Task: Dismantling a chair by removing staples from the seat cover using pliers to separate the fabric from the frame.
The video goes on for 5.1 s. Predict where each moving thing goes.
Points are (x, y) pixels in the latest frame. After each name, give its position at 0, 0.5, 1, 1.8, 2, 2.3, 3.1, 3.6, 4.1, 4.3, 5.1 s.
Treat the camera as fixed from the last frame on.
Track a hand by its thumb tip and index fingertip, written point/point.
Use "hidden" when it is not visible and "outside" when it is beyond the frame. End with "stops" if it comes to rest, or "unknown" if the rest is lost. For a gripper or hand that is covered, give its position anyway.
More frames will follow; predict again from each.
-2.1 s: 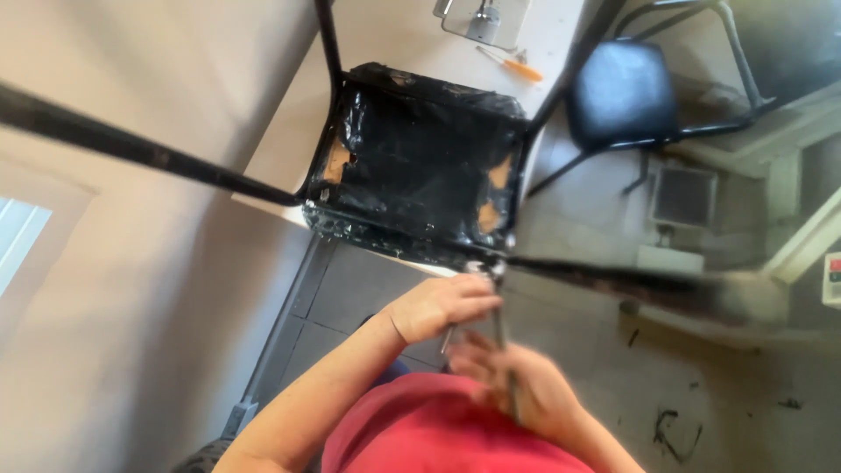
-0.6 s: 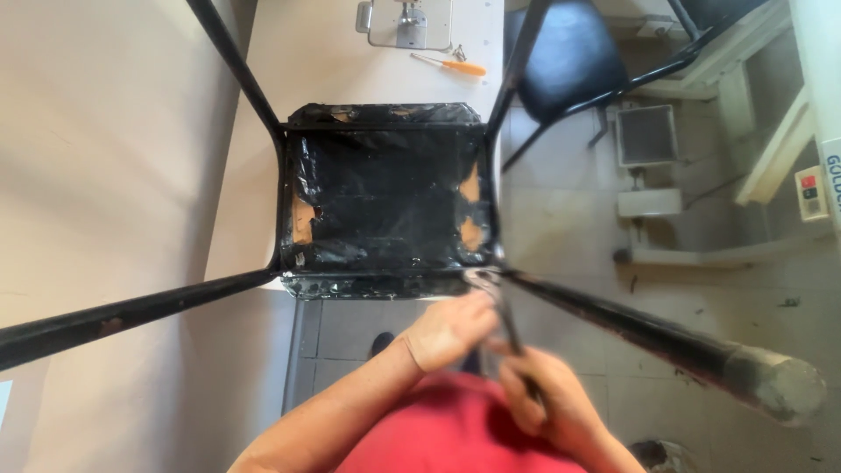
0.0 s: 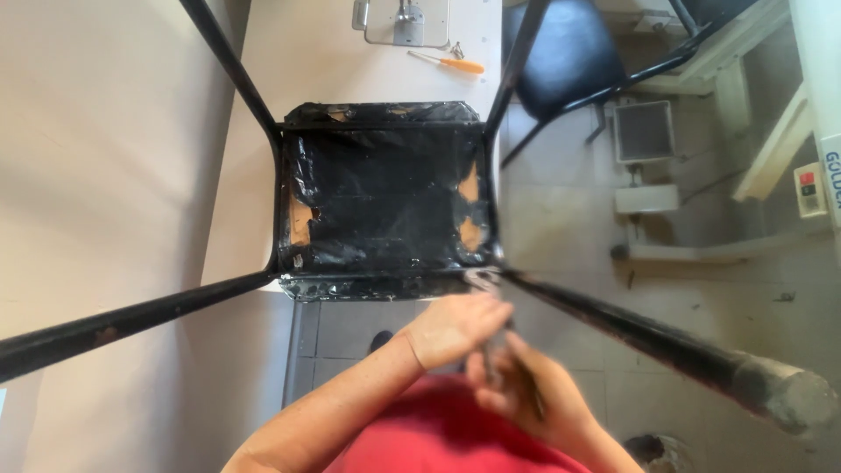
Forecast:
metal pliers: (505, 335) (509, 329) (485, 319) (471, 327) (470, 324) (478, 326) (475, 334) (473, 339) (472, 312) (469, 310) (452, 318)
black metal chair with torn seat cover: (385, 200) (385, 200) (385, 200) (368, 204) (363, 204) (361, 207) stops
left hand: (495, 324)/(504, 311) (476, 317)/(504, 301) (189, 339)/(109, 264) (161, 281)/(169, 284) (157, 283)/(168, 284) (178, 290)/(173, 290) (267, 361)/(231, 337) (492, 389)/(503, 333) (500, 334)/(483, 301) (497, 339)/(489, 300) (455, 342)/(479, 314)
right hand: (514, 335)/(481, 339) (513, 321)/(496, 343) (491, 322)/(504, 335) (468, 363)/(481, 377) (471, 365)/(481, 369) (484, 374)/(495, 383) (492, 373)/(512, 408) (497, 350)/(512, 342) (468, 290)/(472, 286) (461, 271)/(458, 290) (453, 303)/(475, 303)

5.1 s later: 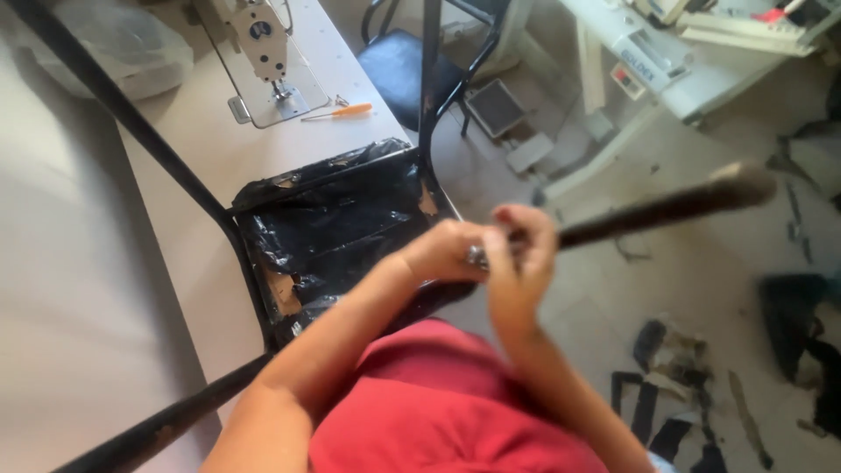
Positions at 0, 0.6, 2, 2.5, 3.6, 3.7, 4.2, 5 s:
metal pliers: (486, 255) (519, 245) (530, 253) (512, 246) (508, 241) (507, 234) (493, 241) (493, 240)
left hand: (493, 285)/(498, 252) (507, 270)/(507, 256) (529, 274)/(520, 262) (502, 244)/(502, 239) (508, 255)/(521, 243) (501, 241)/(516, 233) (502, 290)/(515, 267) (502, 267)/(522, 231)
right hand: (490, 225)/(505, 215) (485, 238)/(486, 262) (498, 234)/(509, 234) (481, 220)/(494, 205) (444, 236)/(517, 206) (459, 219)/(503, 199) (453, 255)/(449, 243) (488, 247)/(508, 235)

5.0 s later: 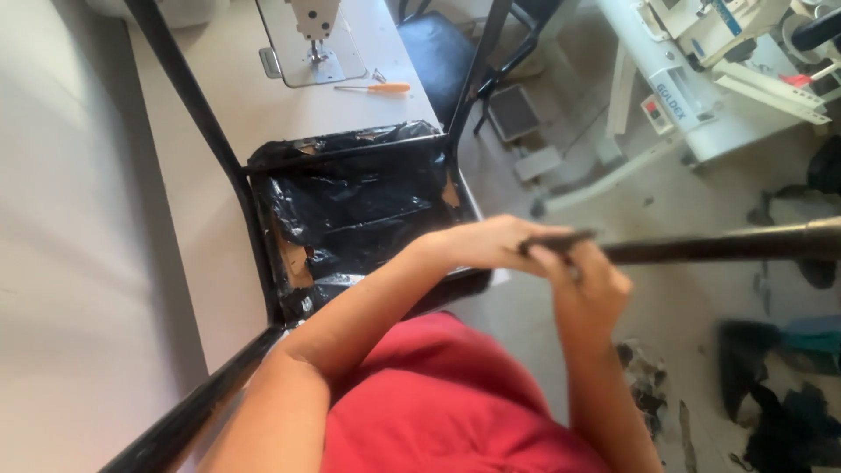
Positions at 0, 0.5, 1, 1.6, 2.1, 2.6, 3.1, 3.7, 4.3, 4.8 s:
metal pliers: (545, 246) (545, 267) (539, 268) (539, 255) (548, 267) (551, 258) (551, 254) (559, 255) (529, 254) (526, 260)
left hand: (557, 275)/(576, 242) (541, 270)/(555, 261) (531, 263)/(542, 261) (535, 273)/(539, 268) (542, 285)/(548, 272) (506, 285)/(543, 257) (533, 272)/(536, 260) (544, 252)/(540, 251) (515, 285)/(518, 263) (532, 283)/(523, 261)
right hand: (537, 252)/(560, 243) (576, 268)/(583, 265) (562, 269)/(570, 266) (546, 265)/(556, 260) (516, 260)/(562, 236) (530, 242)/(544, 244) (542, 237)/(550, 239) (560, 216)/(559, 212) (541, 224)/(548, 224) (533, 227)/(529, 232)

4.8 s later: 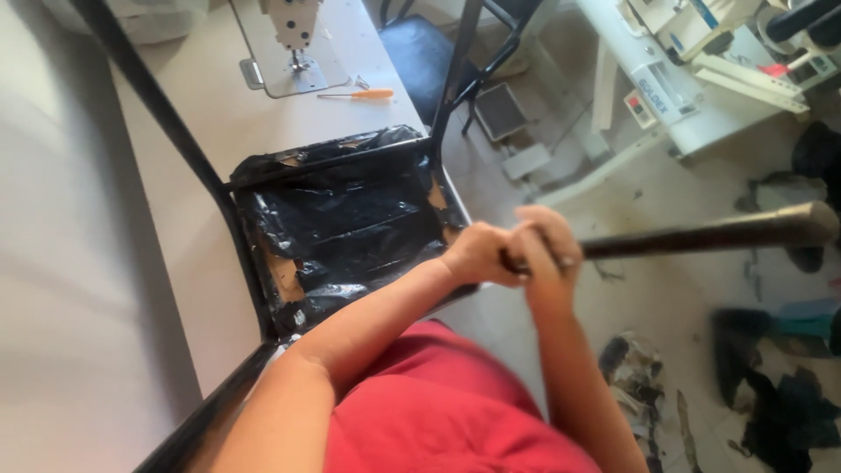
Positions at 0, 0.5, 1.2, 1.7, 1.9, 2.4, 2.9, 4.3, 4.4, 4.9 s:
left hand: (524, 285)/(513, 263) (522, 277)/(516, 264) (520, 265)/(522, 253) (538, 236)/(525, 234) (549, 249)/(534, 245) (542, 236)/(530, 238) (533, 242)/(526, 244) (528, 231)/(530, 248) (526, 230)/(529, 248) (538, 228)/(561, 239)
right hand: (521, 230)/(517, 235) (522, 225)/(532, 258) (565, 235)/(551, 217) (603, 258)/(572, 258) (580, 236)/(562, 247) (575, 238)/(556, 243) (563, 228)/(546, 237) (558, 233)/(546, 229) (560, 230)/(541, 229) (560, 233)/(529, 254)

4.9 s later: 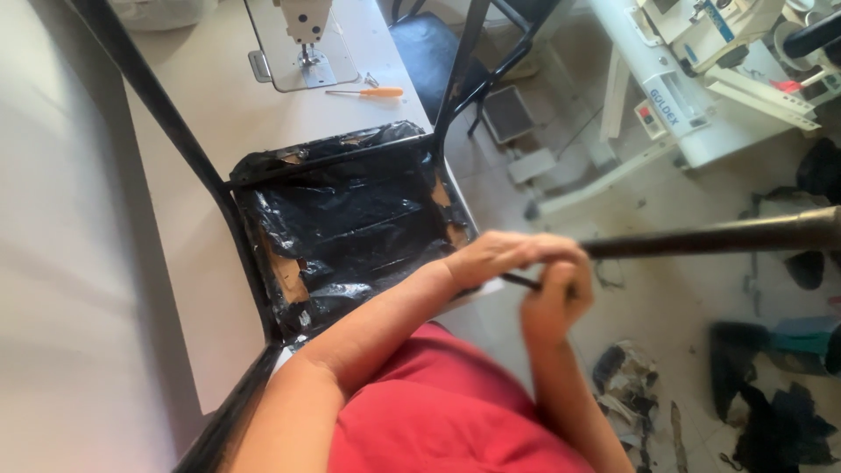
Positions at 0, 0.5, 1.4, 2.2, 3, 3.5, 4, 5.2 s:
metal pliers: (524, 280) (524, 273) (538, 245) (537, 244) (518, 269) (526, 259) stops
left hand: (545, 241)/(567, 253) (515, 282)/(528, 266) (532, 239)/(532, 245) (522, 282)/(531, 258) (526, 267)/(534, 252) (530, 276)/(522, 265) (533, 277)/(526, 264) (537, 278)/(530, 260)
right hand: (568, 249)/(535, 268) (535, 232)/(517, 260) (492, 223)/(567, 218) (503, 233)/(536, 245) (567, 256)/(555, 259) (552, 258)/(543, 267) (552, 259)/(548, 265) (541, 245)/(539, 255)

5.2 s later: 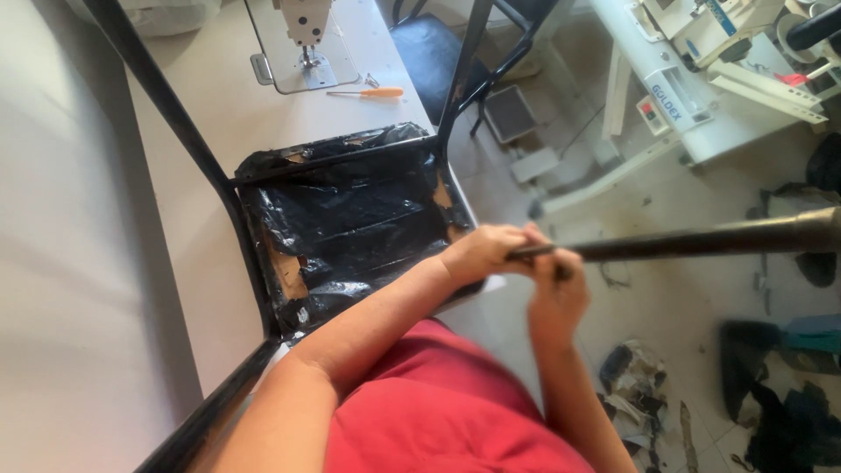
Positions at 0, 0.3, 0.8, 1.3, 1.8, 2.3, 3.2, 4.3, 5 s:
left hand: (538, 275)/(531, 256) (541, 278)/(530, 259) (541, 281)/(533, 262) (537, 278)/(526, 258) (534, 275)/(534, 242) (534, 280)/(551, 242) (533, 269)/(537, 261) (534, 268)/(538, 258) (532, 274)/(542, 247)
right hand: (540, 241)/(538, 250) (543, 245)/(545, 257) (542, 246)/(541, 256) (541, 242)/(537, 251) (531, 243)/(527, 243) (544, 247)/(539, 238) (558, 246)/(545, 252) (548, 245)/(537, 250) (548, 247)/(537, 249)

